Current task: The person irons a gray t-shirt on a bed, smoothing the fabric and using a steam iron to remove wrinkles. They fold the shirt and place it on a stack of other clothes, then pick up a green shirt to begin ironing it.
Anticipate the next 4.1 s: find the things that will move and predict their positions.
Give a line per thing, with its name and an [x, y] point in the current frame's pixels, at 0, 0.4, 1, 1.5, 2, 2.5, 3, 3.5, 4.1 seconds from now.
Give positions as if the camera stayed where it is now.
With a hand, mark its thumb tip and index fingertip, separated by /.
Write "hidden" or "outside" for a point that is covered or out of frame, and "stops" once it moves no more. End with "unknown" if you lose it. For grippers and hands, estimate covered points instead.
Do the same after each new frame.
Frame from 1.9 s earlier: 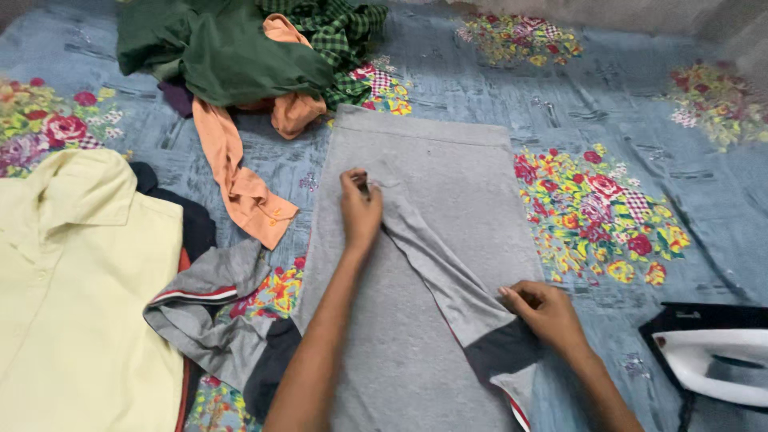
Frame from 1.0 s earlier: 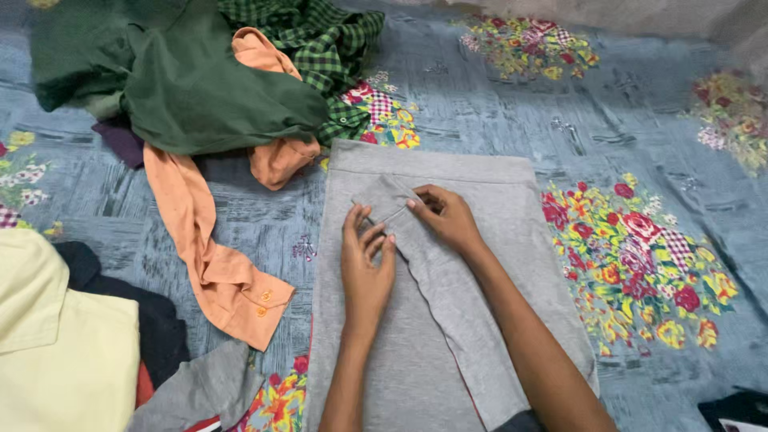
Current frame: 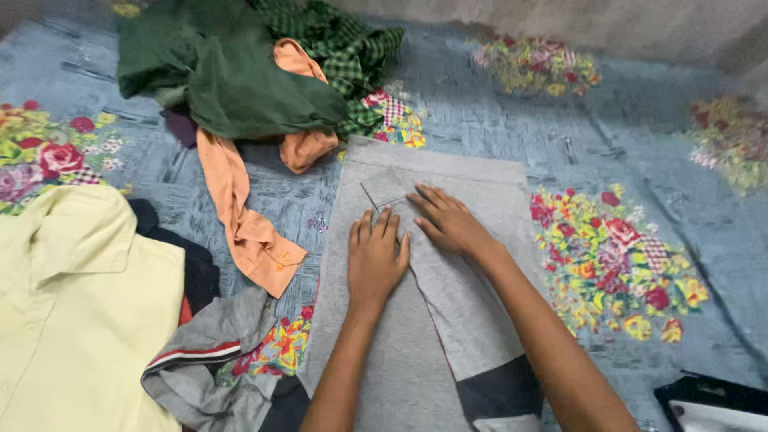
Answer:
gray long-sleeved t-shirt: [430, 312] [422, 353] [431, 375] [421, 368] stops
white and black iron: [720, 410] [720, 410] [720, 410] [720, 410] [578, 425] [498, 367] [502, 376] [466, 279] [441, 238]
left hand: [406, 236]/[394, 214] outside/[448, 399] outside outside outside outside outside/[452, 410] [466, 388]/[445, 361] [431, 369]/[416, 326]
right hand: [416, 222]/[409, 194] [514, 403]/[516, 366] [536, 398]/[540, 390] outside outside [517, 388]/[523, 330] [524, 399]/[515, 334] [476, 287]/[468, 234] [447, 238]/[439, 187]

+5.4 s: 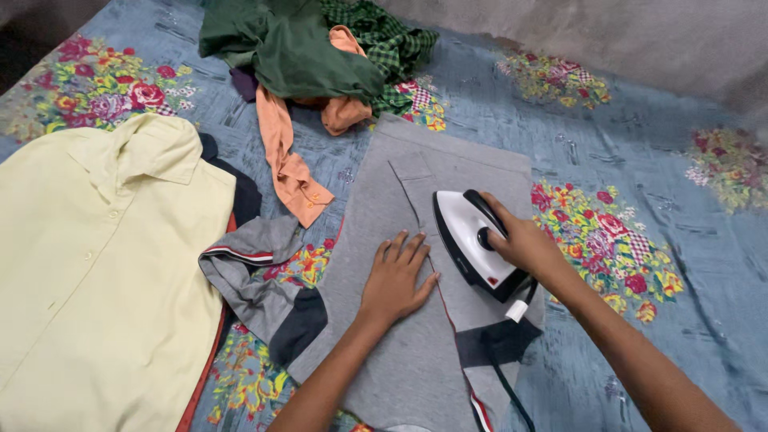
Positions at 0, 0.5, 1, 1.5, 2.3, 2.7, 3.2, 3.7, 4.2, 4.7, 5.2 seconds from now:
gray long-sleeved t-shirt: [426, 270] [426, 270] [426, 270] [426, 270] [426, 270] [426, 270] [426, 270] [426, 270] [426, 270] [431, 288] [421, 260]
white and black iron: [480, 244] [471, 220] [459, 219] [507, 312] [520, 327] [498, 303] [554, 296] [685, 348] [654, 333] stops
left hand: [435, 277]/[425, 245] [437, 269]/[428, 243] [439, 272]/[430, 239] [428, 288]/[430, 262] [446, 306]/[449, 275] [459, 341]/[464, 310] [489, 361]/[490, 332] outside/[597, 431] [533, 414]/[538, 388] [247, 311]/[217, 293] [244, 299]/[217, 277]
right hand: [489, 237]/[486, 191] [476, 212]/[470, 170] [467, 212]/[467, 168] [510, 310]/[501, 260] [529, 327]/[522, 272] [507, 299]/[511, 249] [590, 319]/[580, 305] [633, 372]/[643, 367] [652, 382]/[689, 378] [363, 342]/[362, 331] [255, 246]/[274, 244]

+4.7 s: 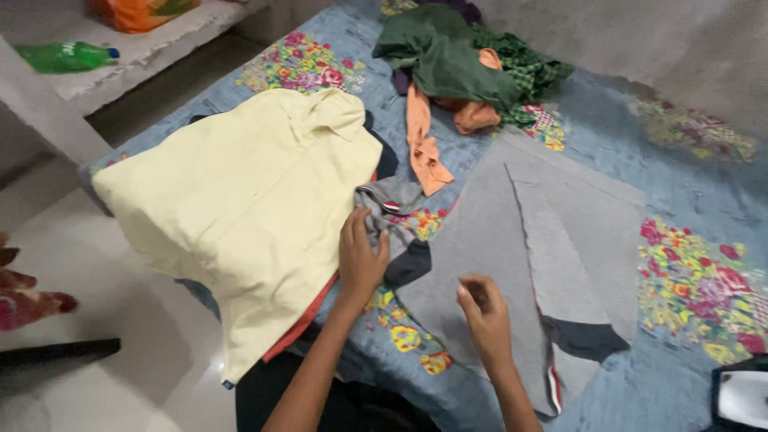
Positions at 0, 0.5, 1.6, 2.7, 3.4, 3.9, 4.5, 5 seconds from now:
gray long-sleeved t-shirt: [538, 264] [531, 243] [532, 260] [536, 255] [529, 254] [519, 261] stops
left hand: [382, 231]/[366, 209] [380, 222]/[366, 199] [467, 270]/[470, 250] [461, 211]/[451, 214] [460, 214]/[454, 212] [480, 219]/[479, 201] [518, 246]/[524, 224] [512, 236]/[517, 201]
right hand: [462, 292]/[462, 284] [386, 191]/[398, 195] [546, 192]/[559, 183] [574, 229]/[593, 221] [567, 233]/[583, 220] [602, 223]/[610, 214] [596, 231]/[607, 222] [598, 236]/[604, 226]

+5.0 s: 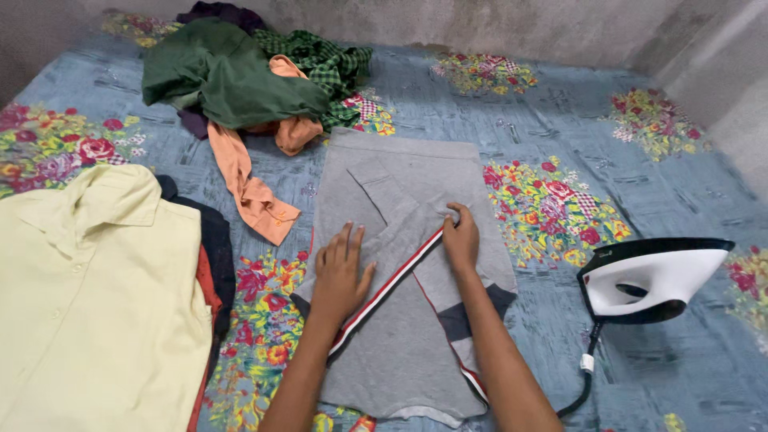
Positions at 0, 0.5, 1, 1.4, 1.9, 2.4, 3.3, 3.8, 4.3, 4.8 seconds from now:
gray long-sleeved t-shirt: [402, 266] [398, 263] [409, 274] [406, 256] [406, 247] [403, 252] [416, 270] stops
left hand: [372, 265]/[359, 230] [374, 269]/[363, 243] [377, 249]/[370, 226] [380, 233]/[375, 222] [380, 218]/[377, 209] [379, 226]/[378, 213] [328, 274]/[316, 266] [318, 289]/[306, 279] [305, 281]/[296, 272] [337, 288]/[321, 260]
right hand: [449, 217]/[450, 206] [447, 216]/[447, 204] [465, 192]/[464, 179] [469, 180]/[471, 171] [474, 176]/[474, 165] [439, 188]/[445, 169] [350, 406]/[342, 385] [356, 421]/[336, 406] [345, 421]/[340, 387] [343, 371]/[345, 330]

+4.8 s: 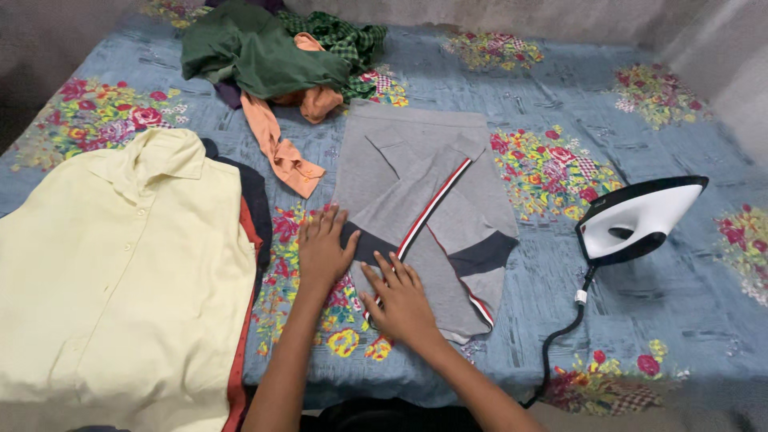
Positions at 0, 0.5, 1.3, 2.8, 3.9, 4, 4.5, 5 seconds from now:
white and black iron: [634, 220] [634, 220] [634, 220] [628, 218] [446, 191] [439, 188] [459, 187] [473, 195]
left hand: [356, 233]/[342, 210] [369, 242]/[361, 216] [378, 261]/[369, 234] [506, 307]/[503, 281] [396, 252]/[384, 224] [396, 247]/[385, 227] [421, 235]/[418, 208] [429, 227]/[428, 196]
right hand: [363, 297]/[364, 264] [364, 300]/[367, 270] [390, 304]/[390, 276] [595, 244]/[611, 236] [446, 167]/[453, 149] [442, 168]/[448, 153] [462, 166]/[467, 150] [472, 179]/[477, 158]

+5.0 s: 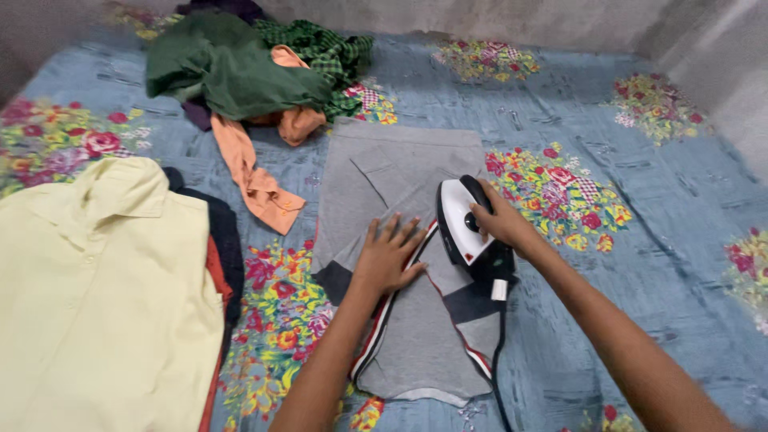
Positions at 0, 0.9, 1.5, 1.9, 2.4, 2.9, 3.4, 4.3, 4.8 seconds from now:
gray long-sleeved t-shirt: [408, 252] [408, 252] [408, 252] [408, 252] [408, 252] [408, 252] [408, 252] [438, 321] [450, 337]
white and black iron: [472, 227] [461, 190] [467, 200] [453, 174] [595, 225] [617, 261] [634, 263] stops
left hand: [423, 263]/[422, 228] [425, 255]/[419, 223] [428, 252]/[422, 221] [424, 246]/[419, 218] [511, 329]/[507, 291] [590, 409]/[585, 370] [351, 362]/[365, 328] [344, 412]/[363, 391] [338, 341]/[361, 322]
right hand: [471, 209]/[475, 183] [464, 173]/[471, 149] [466, 181]/[474, 156] [454, 157]/[455, 165] [581, 270]/[587, 253] [591, 304]/[607, 288] [523, 363]/[505, 330] [579, 408]/[552, 388] [601, 314]/[573, 301]

